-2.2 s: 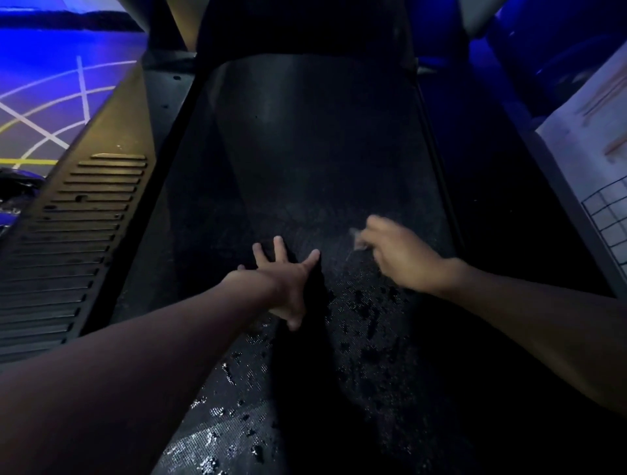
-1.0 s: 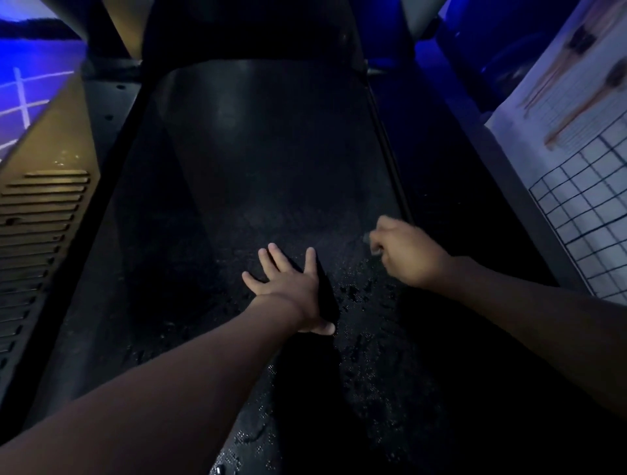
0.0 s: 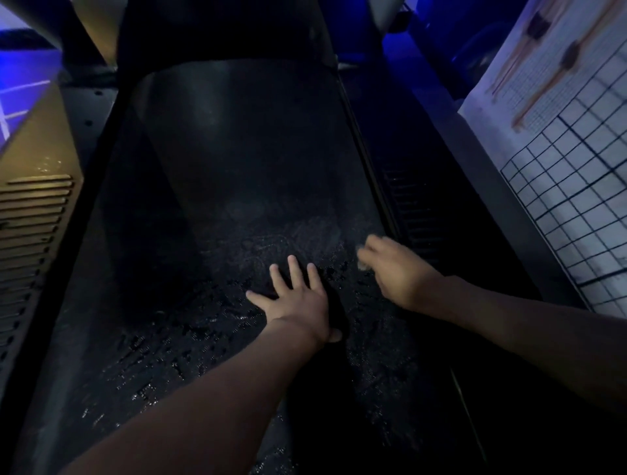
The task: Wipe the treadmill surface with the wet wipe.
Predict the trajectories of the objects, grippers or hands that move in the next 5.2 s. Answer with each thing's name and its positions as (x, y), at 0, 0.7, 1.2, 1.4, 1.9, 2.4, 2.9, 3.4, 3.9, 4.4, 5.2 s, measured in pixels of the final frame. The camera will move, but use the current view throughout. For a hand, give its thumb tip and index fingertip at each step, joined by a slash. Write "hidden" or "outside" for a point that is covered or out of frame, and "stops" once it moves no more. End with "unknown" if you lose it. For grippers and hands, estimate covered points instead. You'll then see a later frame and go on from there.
small crumpled grey wet wipe: (362, 259) (348, 267) (328, 285) (334, 264) (316, 287) (308, 262) (271, 297) (275, 263) (236, 295) (238, 262) (176, 301)
left hand: (339, 333)/(308, 259) (315, 356)/(294, 274) (286, 364)/(289, 278) (281, 363)/(273, 276) (284, 363)/(257, 282) (285, 364)/(255, 279) (241, 360)/(199, 291) (244, 360)/(200, 290) (220, 372)/(200, 290) (185, 387)/(149, 310) (173, 393)/(103, 335)
right hand: (385, 267)/(366, 269) (367, 274)/(348, 276) (348, 289)/(331, 295) (350, 272)/(335, 276) (333, 291)/(321, 299) (321, 268)/(309, 271) (287, 302)/(273, 308) (288, 266)/(278, 266) (253, 308)/(232, 304) (252, 266)/(238, 271) (193, 308)/(180, 310)

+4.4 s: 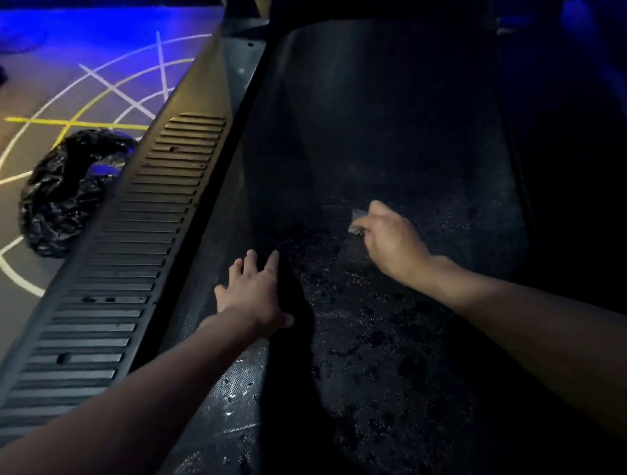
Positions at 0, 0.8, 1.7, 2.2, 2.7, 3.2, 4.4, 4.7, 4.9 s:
small crumpled grey wet wipe: (357, 222) (297, 243) (278, 218) (241, 228) (203, 220) (229, 214) (245, 294) (255, 299) (298, 244)
left hand: (293, 321)/(273, 246) (282, 322)/(235, 257) (278, 322)/(235, 254) (258, 334)/(231, 267) (258, 328)/(227, 269) (257, 331)/(225, 276) (269, 352)/(202, 287) (268, 352)/(204, 286) (268, 354)/(222, 284)
right hand: (370, 229)/(354, 231) (312, 254)/(299, 253) (287, 225)/(277, 223) (253, 230)/(246, 236) (206, 231)/(212, 244) (238, 219)/(240, 226) (268, 298)/(250, 298) (278, 306)/(256, 303) (315, 253)/(299, 248)

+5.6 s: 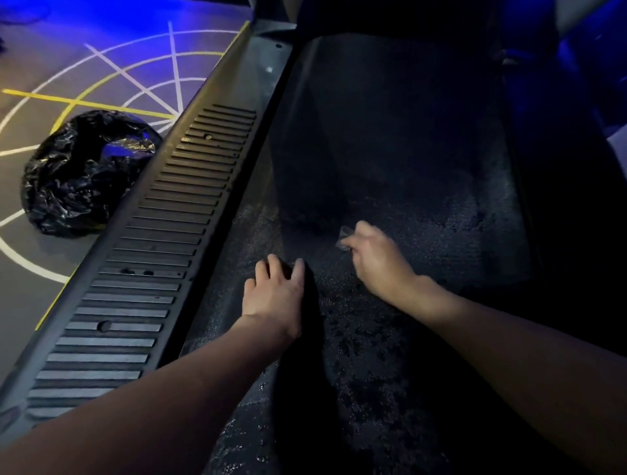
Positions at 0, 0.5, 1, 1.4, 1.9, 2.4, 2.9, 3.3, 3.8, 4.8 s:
small crumpled grey wet wipe: (345, 238) (338, 291) (380, 250) (395, 248) (392, 303) (423, 265) (437, 282) (450, 303) (495, 281) (493, 339)
left hand: (293, 330)/(292, 258) (335, 341)/(295, 259) (335, 345)/(325, 262) (364, 348)/(335, 261) (387, 357)/(365, 262) (388, 353)/(379, 268) (420, 362)/(405, 270) (417, 353)/(431, 281) (445, 377)/(429, 284) (423, 404)/(431, 304)
right hand: (359, 251)/(340, 244) (353, 293)/(332, 291) (393, 259)/(376, 257) (408, 258)/(390, 253) (406, 308)/(396, 313) (439, 273)/(420, 272) (447, 287)/(431, 286) (467, 310)/(453, 313) (514, 296)/(492, 293) (522, 352)/(501, 355)

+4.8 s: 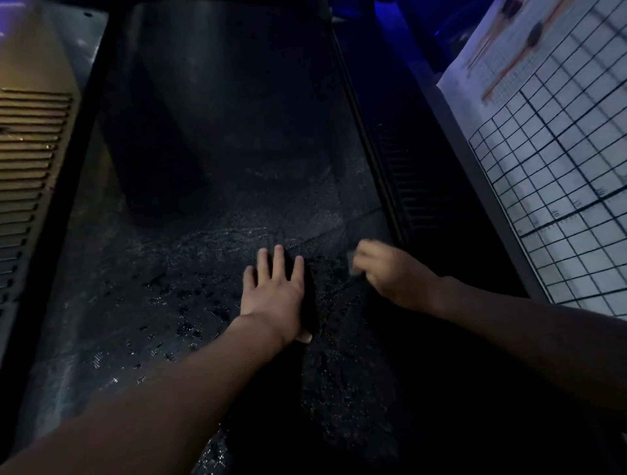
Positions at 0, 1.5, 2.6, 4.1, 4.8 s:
small crumpled grey wet wipe: (354, 263) (301, 229) (263, 220) (181, 260) (150, 270)
left hand: (306, 337)/(297, 249) (247, 333)/(237, 255) (197, 334)/(196, 255) (158, 334)/(123, 271) (128, 358)/(81, 288)
right hand: (375, 266)/(362, 275) (311, 236)/(300, 237) (272, 226)/(263, 228) (198, 265)/(182, 269) (172, 277)/(155, 281)

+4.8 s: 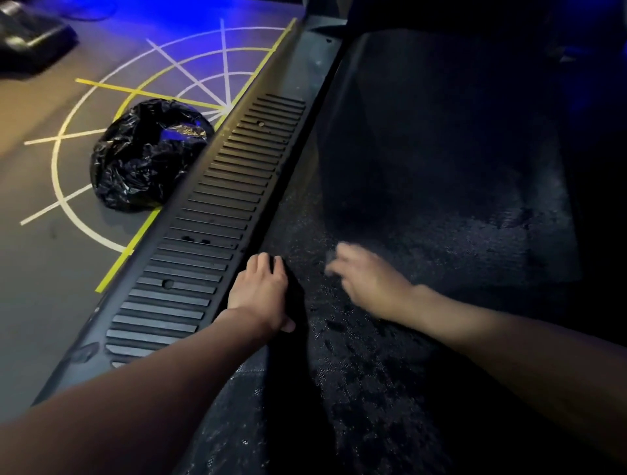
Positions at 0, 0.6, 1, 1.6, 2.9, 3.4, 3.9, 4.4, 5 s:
small crumpled grey wet wipe: (331, 263) (319, 233) (288, 248) (273, 222) (305, 248) (299, 289) (323, 265) (334, 311) (362, 312)
left hand: (294, 329)/(278, 258) (291, 328)/(278, 263) (293, 325)/(275, 267) (292, 325)/(275, 269) (301, 368)/(265, 286) (299, 368)/(264, 284) (303, 375)/(280, 296) (300, 378)/(301, 287) (337, 375)/(319, 287)
right hand: (347, 276)/(331, 273) (331, 245)/(319, 242) (306, 262)/(293, 261) (282, 234)/(276, 239) (312, 260)/(307, 259) (305, 289)/(299, 290) (334, 279)/(321, 276) (351, 312)/(331, 303) (382, 326)/(358, 314)

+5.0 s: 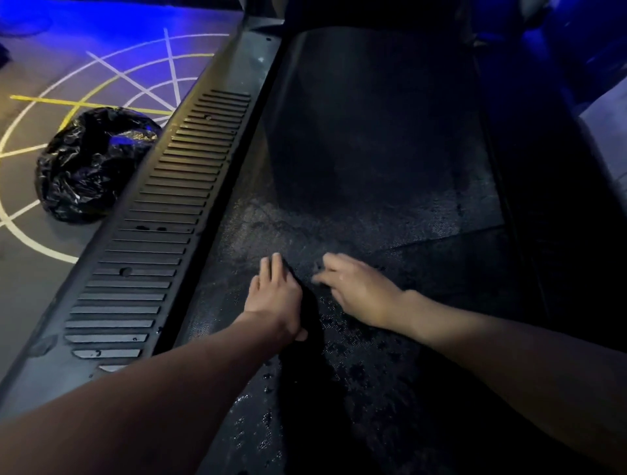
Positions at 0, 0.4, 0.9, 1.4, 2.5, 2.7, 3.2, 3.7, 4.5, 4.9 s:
small crumpled grey wet wipe: (318, 274) (332, 285) (376, 248) (369, 288) (399, 285) (413, 273) (424, 289) (443, 264) (480, 294) (496, 305)
left hand: (302, 335)/(277, 260) (305, 336)/(301, 264) (343, 348)/(303, 265) (370, 347)/(329, 268) (397, 346)/(354, 262) (392, 341)/(373, 263) (402, 350)/(389, 264) (420, 355)/(403, 271) (443, 376)/(432, 274) (448, 375)/(434, 280)
right hand: (337, 284)/(315, 277) (347, 288)/(332, 288) (390, 258)/(371, 251) (383, 295)/(364, 289) (420, 291)/(402, 289) (429, 284)/(414, 281) (429, 295)/(429, 298) (453, 270)/(444, 270) (488, 302)/(477, 295) (516, 316)/(495, 308)

